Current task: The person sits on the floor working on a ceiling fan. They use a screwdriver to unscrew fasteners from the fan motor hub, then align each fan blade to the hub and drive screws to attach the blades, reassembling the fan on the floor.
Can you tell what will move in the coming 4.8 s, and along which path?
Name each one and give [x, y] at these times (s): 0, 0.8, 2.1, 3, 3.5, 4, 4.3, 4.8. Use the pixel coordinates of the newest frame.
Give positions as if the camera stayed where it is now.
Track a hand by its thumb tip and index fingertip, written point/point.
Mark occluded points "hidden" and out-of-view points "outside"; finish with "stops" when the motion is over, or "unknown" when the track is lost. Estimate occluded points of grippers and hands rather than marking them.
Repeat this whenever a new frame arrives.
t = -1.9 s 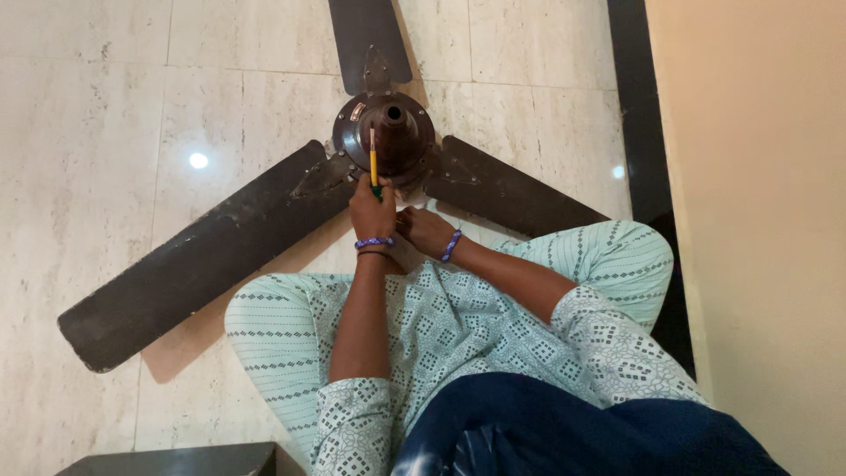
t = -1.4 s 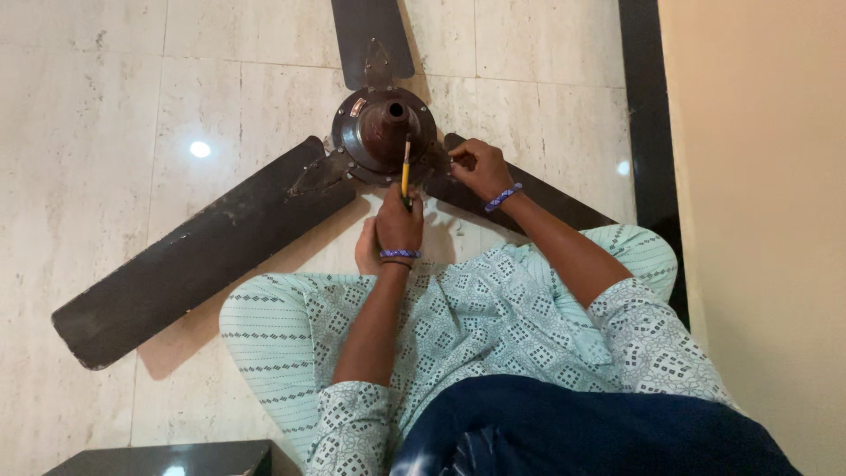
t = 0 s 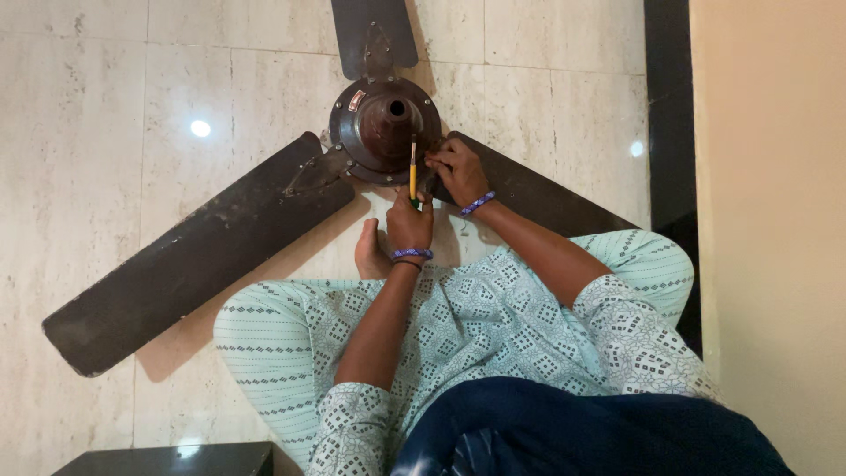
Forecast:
yellow screwdriver with green handle: [412, 177] [402, 179] [363, 162] [404, 173] [405, 173] stops
left hand: [425, 192]/[416, 198] [419, 191]/[406, 198] [394, 174]/[374, 180] [421, 191]/[406, 195] [423, 191]/[408, 195] stops

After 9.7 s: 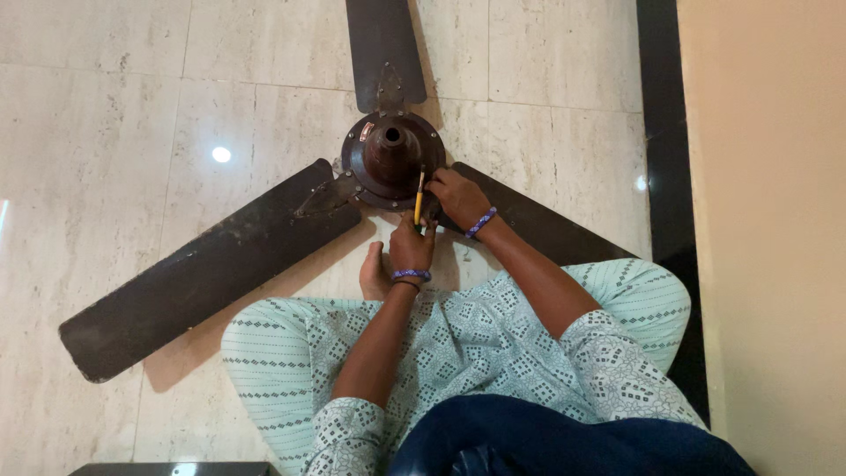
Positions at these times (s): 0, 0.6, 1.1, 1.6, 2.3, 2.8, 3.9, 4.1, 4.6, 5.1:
yellow screwdriver with green handle: [418, 205] [417, 205] [418, 204] [408, 201] [362, 188] [411, 196] [434, 204] [434, 203] [431, 194] [418, 180]
left hand: [434, 219]/[419, 223] [432, 219]/[418, 224] [432, 219]/[419, 224] [423, 210]/[411, 219] [383, 197]/[369, 191] [421, 209]/[410, 215] [451, 230]/[431, 222] [449, 228]/[429, 222] [444, 216]/[426, 211] [424, 195]/[414, 197]
right hand: [436, 193]/[427, 188] [434, 191]/[431, 185] [434, 189]/[434, 188] [452, 172]/[448, 167] [404, 247]/[407, 244] [453, 169]/[450, 164] [446, 172]/[442, 166] [444, 170]/[441, 164] [440, 160]/[439, 157] [433, 147]/[437, 146]

